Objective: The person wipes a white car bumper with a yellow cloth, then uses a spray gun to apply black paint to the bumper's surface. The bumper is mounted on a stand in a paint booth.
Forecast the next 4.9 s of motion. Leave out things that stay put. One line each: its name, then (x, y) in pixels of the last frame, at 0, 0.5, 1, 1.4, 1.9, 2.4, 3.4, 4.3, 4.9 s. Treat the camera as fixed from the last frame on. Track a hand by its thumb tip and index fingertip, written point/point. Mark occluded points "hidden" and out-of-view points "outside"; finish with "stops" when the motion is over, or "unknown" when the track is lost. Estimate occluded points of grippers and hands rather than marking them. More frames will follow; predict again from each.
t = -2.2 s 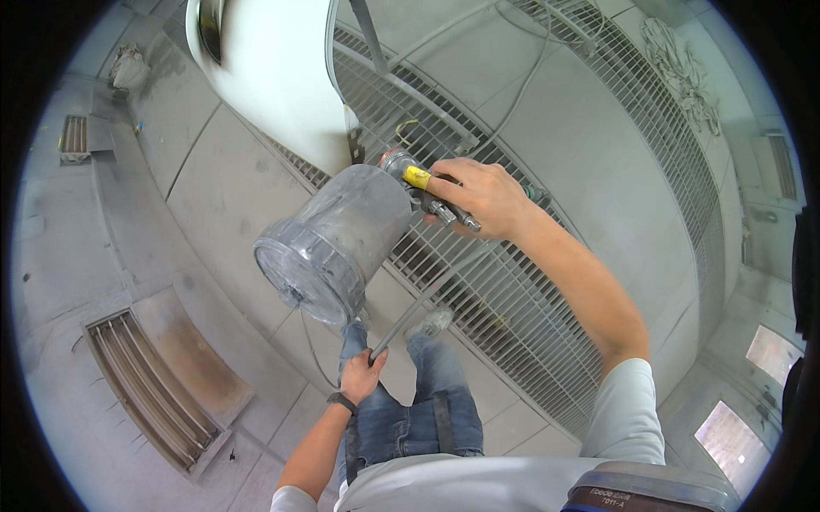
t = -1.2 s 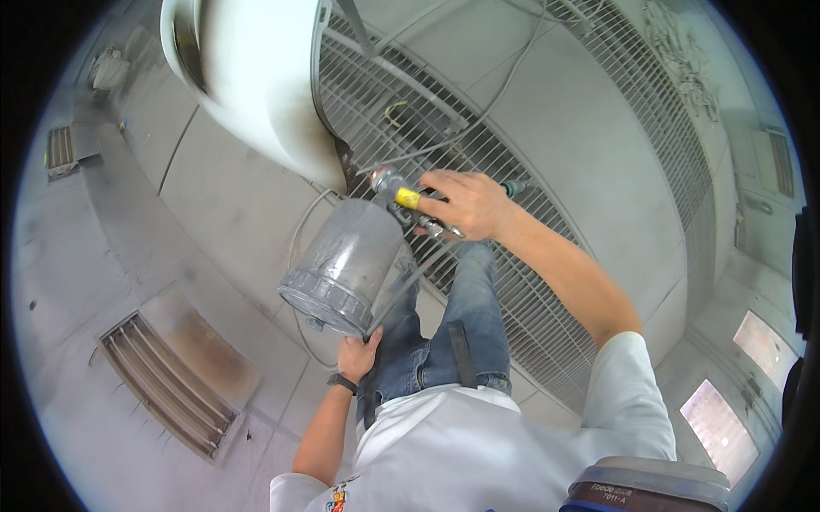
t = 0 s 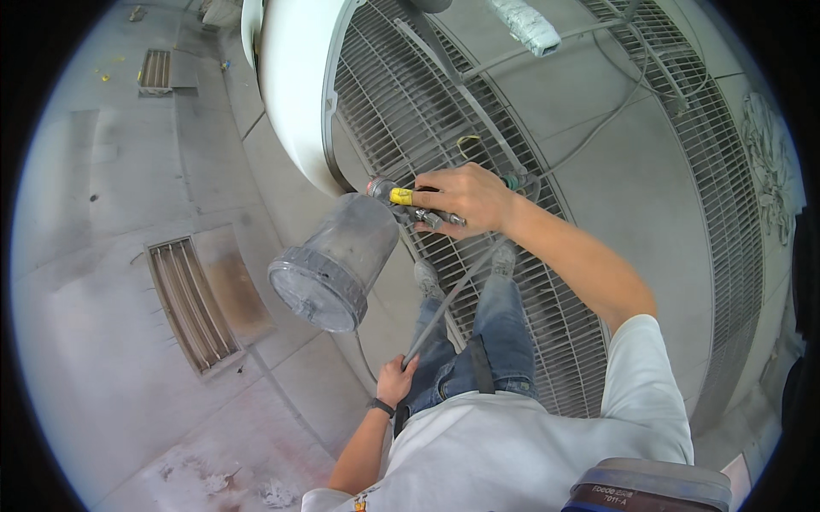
spray gun with gray paint cup: (375, 220) (387, 137) (568, 20) (533, 32) (578, 49) (590, 44) (614, 150) (301, 288) (235, 304)
gray air hose: (436, 317) (436, 289) (422, 271) (410, 270) (398, 252) (414, 258) (407, 290) (282, 210) (254, 177)
left hand: (418, 357)/(406, 369) (402, 343)/(391, 353) (367, 321)/(359, 330) (332, 313)/(324, 324) (330, 304)/(322, 315) (332, 306)/(324, 314) (311, 304)/(304, 301) (224, 155)/(218, 157) (225, 124)/(225, 114)
right hand: (427, 224)/(408, 200) (445, 173)/(437, 128) (551, 62)/(547, 65) (507, 100)/(518, 73) (497, 88)/(552, 86) (535, 83)/(561, 70) (613, 220)/(587, 169) (282, 354)/(310, 290) (218, 319)/(240, 295)

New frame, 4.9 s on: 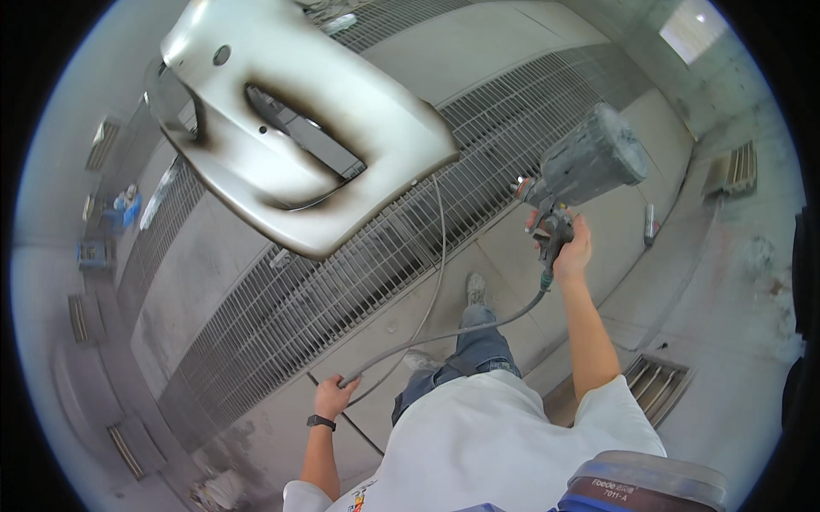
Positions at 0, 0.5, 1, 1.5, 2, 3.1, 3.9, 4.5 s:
spray gun with gray paint cup: (553, 189) (523, 213) (490, 177) (487, 167) (495, 156) (341, 288) (469, 162) (470, 138)
gray air hose: (429, 339) (436, 341) (446, 318) (435, 313) (459, 305) (358, 374) (436, 329) (432, 312)
left hand: (357, 380)/(344, 387) (376, 369)/(355, 382) (396, 350)/(379, 366) (383, 349)/(368, 364) (404, 344)/(389, 357) (315, 392)/(305, 400) (387, 352)/(371, 365) (375, 346)/(362, 359)
right hand: (581, 212)/(546, 202) (541, 230)/(526, 225) (507, 185)/(495, 187) (502, 182)/(490, 185) (513, 164)/(500, 168) (365, 302)/(365, 284) (491, 175)/(480, 176) (488, 153)/(483, 150)

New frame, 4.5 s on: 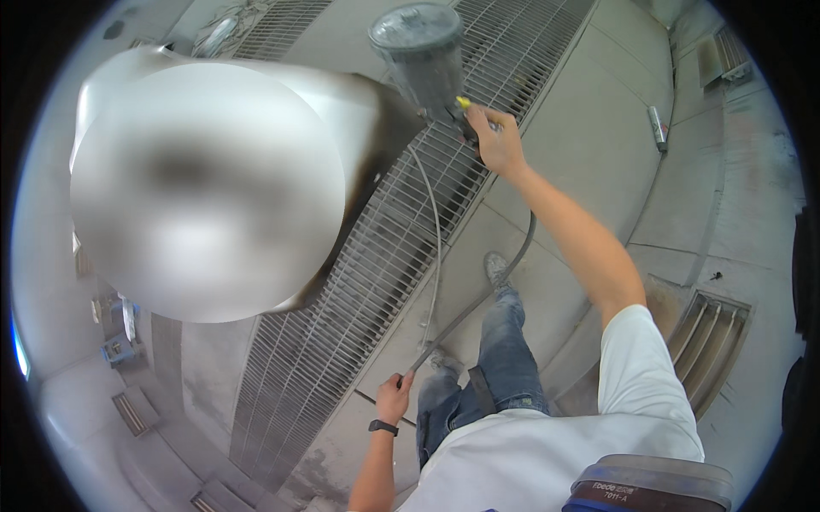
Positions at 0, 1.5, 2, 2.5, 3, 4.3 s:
spray gun with gray paint cup: (438, 100) (433, 81) (389, 62) (259, 330) (272, 253) (225, 266)
gray air hose: (464, 314) (475, 316) (458, 316) (422, 391) (440, 364) (446, 363)
left hand: (413, 373)/(403, 388) (420, 367)/(407, 381) (402, 377)/(393, 389) (375, 428)/(369, 434) (389, 411)/(381, 417) (381, 404)/(374, 409)
right hand: (469, 111)/(461, 109) (472, 89)/(459, 102) (417, 71)/(420, 82) (295, 354)/(297, 331) (307, 267)/(314, 257) (247, 297)/(270, 272)

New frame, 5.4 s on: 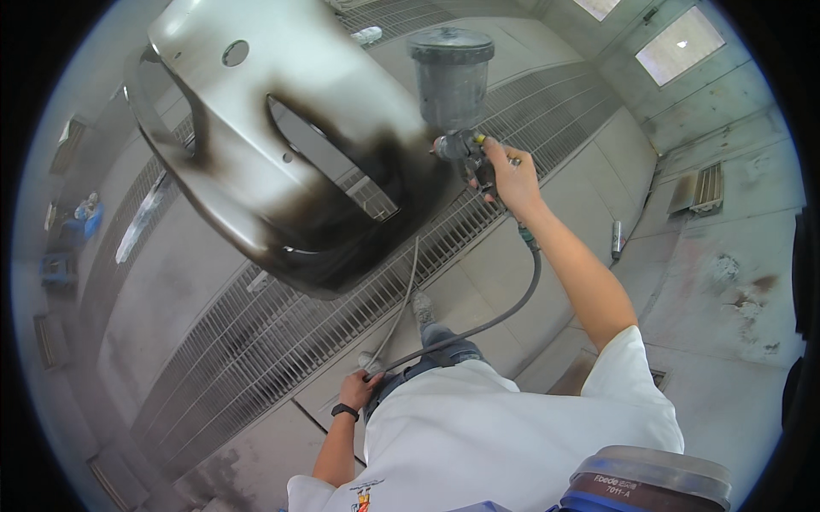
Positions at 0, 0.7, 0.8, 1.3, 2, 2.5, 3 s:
spray gun with gray paint cup: (455, 124) (415, 122) (369, 148) (278, 198) (470, 72) (406, 70) (206, 187)
gray air hose: (455, 338) (430, 357) (419, 365) (417, 358) (465, 316) (448, 330) (414, 346)
left hand: (382, 375)/(368, 383) (344, 390)/(332, 397) (335, 397)/(323, 403) (337, 400)/(327, 406) (380, 363)/(366, 374) (363, 375)/(351, 383) (342, 399)/(333, 407)
right hand: (484, 139)/(474, 159) (441, 136)/(437, 164) (396, 166)/(399, 191) (298, 211)/(311, 219) (502, 81)/(485, 105) (433, 75)/(436, 108) (233, 177)/(255, 207)

